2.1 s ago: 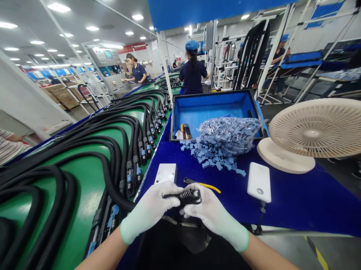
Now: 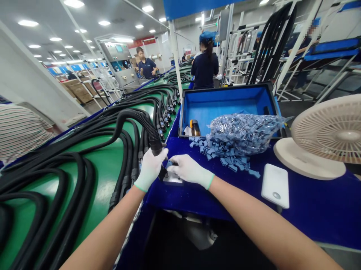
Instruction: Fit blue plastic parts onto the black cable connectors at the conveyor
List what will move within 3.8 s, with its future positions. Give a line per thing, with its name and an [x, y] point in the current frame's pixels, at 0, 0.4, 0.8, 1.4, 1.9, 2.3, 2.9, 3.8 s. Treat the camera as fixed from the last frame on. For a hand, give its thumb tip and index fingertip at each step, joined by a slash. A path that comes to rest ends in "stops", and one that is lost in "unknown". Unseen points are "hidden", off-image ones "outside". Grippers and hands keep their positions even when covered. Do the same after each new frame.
black corrugated hose with connector: [141, 119] [125, 123] [106, 186] stops
black corrugated hose with connector: hidden hidden [47, 233] [67, 256] [39, 194] [100, 206] [109, 195] [111, 192]
yellow-handled pliers: [215, 188] [215, 188] [215, 188] [215, 188] [215, 188] [215, 188] [193, 194] hidden
small blue plastic clip: [170, 164] [158, 165] [91, 263] [91, 263] [91, 263] [91, 263] [91, 263] hidden
left hand: [168, 149]/[166, 147] [149, 149]/[149, 149] [83, 225]/[83, 216] outside [55, 219]/[74, 208] [152, 224]/[160, 217] [168, 188]/[168, 181] [178, 179]/[181, 170]
right hand: [171, 169]/[173, 172] [163, 172]/[170, 170] [168, 170]/[168, 171] [169, 171]/[167, 170] outside/[115, 236] [181, 238]/[181, 223] [204, 203]/[196, 202] unknown

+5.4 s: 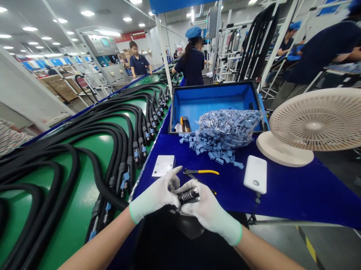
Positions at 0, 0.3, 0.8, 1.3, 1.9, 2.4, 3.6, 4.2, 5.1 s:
black corrugated hose with connector: [102, 186] [119, 165] [103, 121] [112, 121] [121, 122] [89, 217] [83, 194] hidden hidden
black corrugated hose with connector: hidden hidden hidden hidden hidden hidden outside [100, 187] [107, 176]
yellow-handled pliers: [199, 174] [199, 174] [199, 174] [199, 174] [199, 174] [199, 174] [199, 174] [192, 177] [165, 184]
small blue plastic clip: hidden hidden hidden [174, 158] [149, 162] outside outside hidden hidden
left hand: [180, 202]/[183, 167] [164, 194]/[168, 195] [145, 147]/[143, 143] unknown
right hand: [185, 212]/[182, 194] [183, 207]/[185, 187] [200, 148]/[198, 149] [175, 160]/[170, 157] [151, 169]/[157, 168] [156, 168]/[154, 167] outside/[98, 229] [194, 188]/[197, 182] [173, 199]/[166, 206]

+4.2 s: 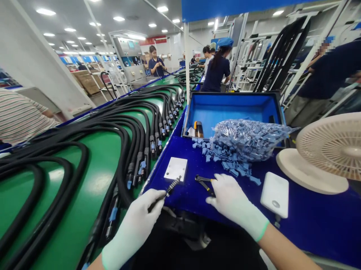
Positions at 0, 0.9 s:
black corrugated hose with connector: [121, 180] [129, 170]
yellow-handled pliers: [206, 184] [185, 188]
left hand: [164, 200]/[168, 195] [172, 183]/[176, 179]
right hand: [208, 197]/[211, 191] [191, 205]/[185, 211]

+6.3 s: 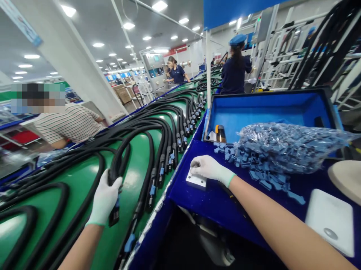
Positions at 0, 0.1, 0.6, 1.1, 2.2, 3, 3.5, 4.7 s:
black corrugated hose with connector: [130, 181] [124, 189] [136, 185] [136, 185] hidden hidden hidden hidden
black corrugated hose with connector: hidden hidden [89, 230] [83, 177] [141, 185] [145, 181] [146, 180] [148, 179]
yellow-handled pliers: hidden hidden hidden [233, 196] [232, 193] [212, 198] [213, 200] [246, 191]
right hand: [194, 171]/[192, 169] [194, 171]/[192, 169] [194, 170]/[192, 170] [175, 194]/[172, 191] [238, 203]/[236, 204] [215, 215]/[206, 209] [214, 218]/[212, 215] [225, 212]/[221, 199]

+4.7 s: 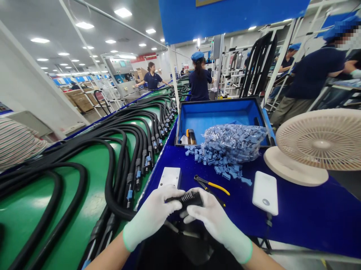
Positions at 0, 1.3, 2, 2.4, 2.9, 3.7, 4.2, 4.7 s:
black corrugated hose with connector: [110, 200] [112, 137] [144, 130] [145, 130] [88, 163] [101, 210] [101, 210] hidden
black corrugated hose with connector: hidden hidden hidden hidden hidden outside outside [78, 187]
small blue plastic clip: hidden hidden [178, 176] [160, 169] [74, 233] outside outside hidden
left hand: [178, 203]/[186, 195] [149, 166]/[148, 162] [162, 156]/[159, 156] [162, 157]/[160, 153] [95, 193]/[88, 185] outside outside [92, 214]/[94, 206]
right hand: [188, 212]/[186, 200] [226, 178]/[225, 177] [179, 181]/[176, 181] [160, 177]/[166, 178] [162, 178]/[163, 178] [163, 179]/[162, 178] [161, 182]/[159, 181] [139, 269]/[129, 243]

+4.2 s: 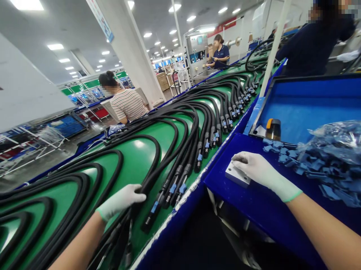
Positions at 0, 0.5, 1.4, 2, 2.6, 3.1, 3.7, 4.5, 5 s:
black corrugated hose with connector: [148, 182] [179, 139] [201, 151] [203, 148] [210, 147] [209, 147] [208, 159] [210, 142] [232, 97]
yellow-handled pliers: [316, 206] [316, 206] [279, 194] [273, 192] [274, 195] [289, 188] [316, 203] stops
left hand: [145, 198]/[146, 192] [185, 162]/[183, 157] [249, 174]/[248, 169] [251, 175]/[252, 171] [276, 172]/[279, 163] [268, 166]/[262, 155] [280, 206]/[291, 213] [236, 168]/[235, 165] [252, 135]/[248, 130]
right hand: [235, 164]/[232, 161] [217, 225]/[207, 198] [285, 212]/[281, 213] [273, 206]/[273, 206] [276, 209]/[272, 200] [289, 210]/[284, 191] [283, 222]/[276, 187] [272, 213]/[268, 194] [303, 162]/[306, 160]

